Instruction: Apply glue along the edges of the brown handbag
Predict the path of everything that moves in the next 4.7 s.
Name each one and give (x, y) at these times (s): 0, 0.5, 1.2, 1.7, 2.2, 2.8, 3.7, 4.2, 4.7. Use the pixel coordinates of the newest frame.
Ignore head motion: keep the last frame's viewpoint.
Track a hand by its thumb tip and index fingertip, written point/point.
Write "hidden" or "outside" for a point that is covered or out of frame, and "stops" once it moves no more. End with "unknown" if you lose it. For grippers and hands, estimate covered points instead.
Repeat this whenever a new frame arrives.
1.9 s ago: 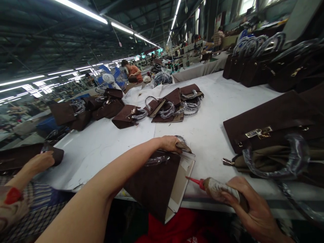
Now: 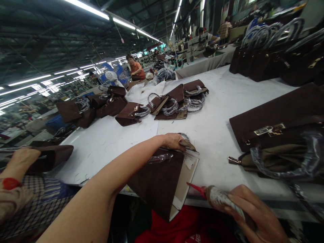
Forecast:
brown handbag: (163, 177) (163, 176) (163, 176) (162, 176) (163, 177) (163, 176) (161, 177) (164, 159) (168, 162)
glue bottle with red nozzle: (224, 202) (228, 197) (227, 199) (221, 218) (222, 213) (222, 214) (221, 213) (218, 183) (221, 177)
left hand: (183, 151)/(184, 150) (184, 151)/(184, 150) (183, 151)/(184, 150) (183, 151)/(184, 149) (183, 151)/(184, 149) (183, 150)/(187, 148) (179, 146)/(180, 145) (163, 139)/(167, 140) (166, 144)/(174, 140)
right hand: (230, 199)/(225, 195) (234, 204)/(229, 198) (231, 204)/(227, 199) (228, 216)/(223, 210) (228, 218)/(222, 213) (228, 221)/(222, 214) (224, 209)/(221, 208) (222, 182)/(218, 178) (224, 172)/(224, 173)

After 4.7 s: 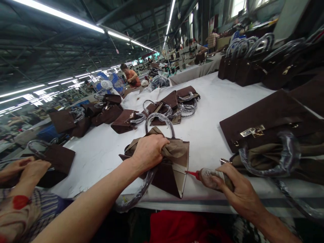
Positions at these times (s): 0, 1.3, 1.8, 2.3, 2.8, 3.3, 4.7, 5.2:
brown handbag: (163, 168) (159, 171) (159, 172) (158, 172) (155, 177) (152, 187) (154, 191) (153, 195)
glue bottle with red nozzle: (213, 179) (212, 179) (214, 186) (215, 180) (214, 190) (214, 195) (215, 195) (212, 202)
left hand: (160, 149)/(168, 146) (158, 156)/(165, 153) (156, 160)/(164, 156) (154, 162)/(162, 157) (151, 168)/(160, 164) (149, 179)/(157, 174) (147, 194)/(154, 184) (146, 203)/(153, 193)
right hand: (215, 174)/(215, 175) (214, 172)/(215, 175) (214, 180)/(216, 184) (216, 177)/(217, 180) (215, 188)/(214, 189) (214, 190)/(214, 192) (215, 193)/(214, 193) (214, 194)/(214, 198)

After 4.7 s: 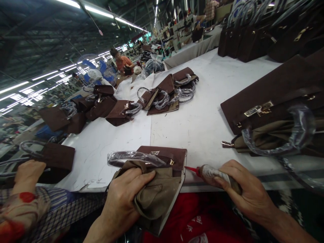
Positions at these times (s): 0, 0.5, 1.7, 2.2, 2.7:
glue bottle with red nozzle: (218, 178) (215, 185) (219, 182) (216, 181) (215, 182)
left hand: (147, 184)/(154, 174) (148, 193)/(154, 183) (148, 199)/(151, 185) (148, 196)/(152, 182) (148, 194)/(152, 182)
right hand: (217, 176)/(216, 176) (217, 177)/(217, 181) (219, 180)/(216, 179) (216, 174)/(218, 179) (217, 177)/(220, 183)

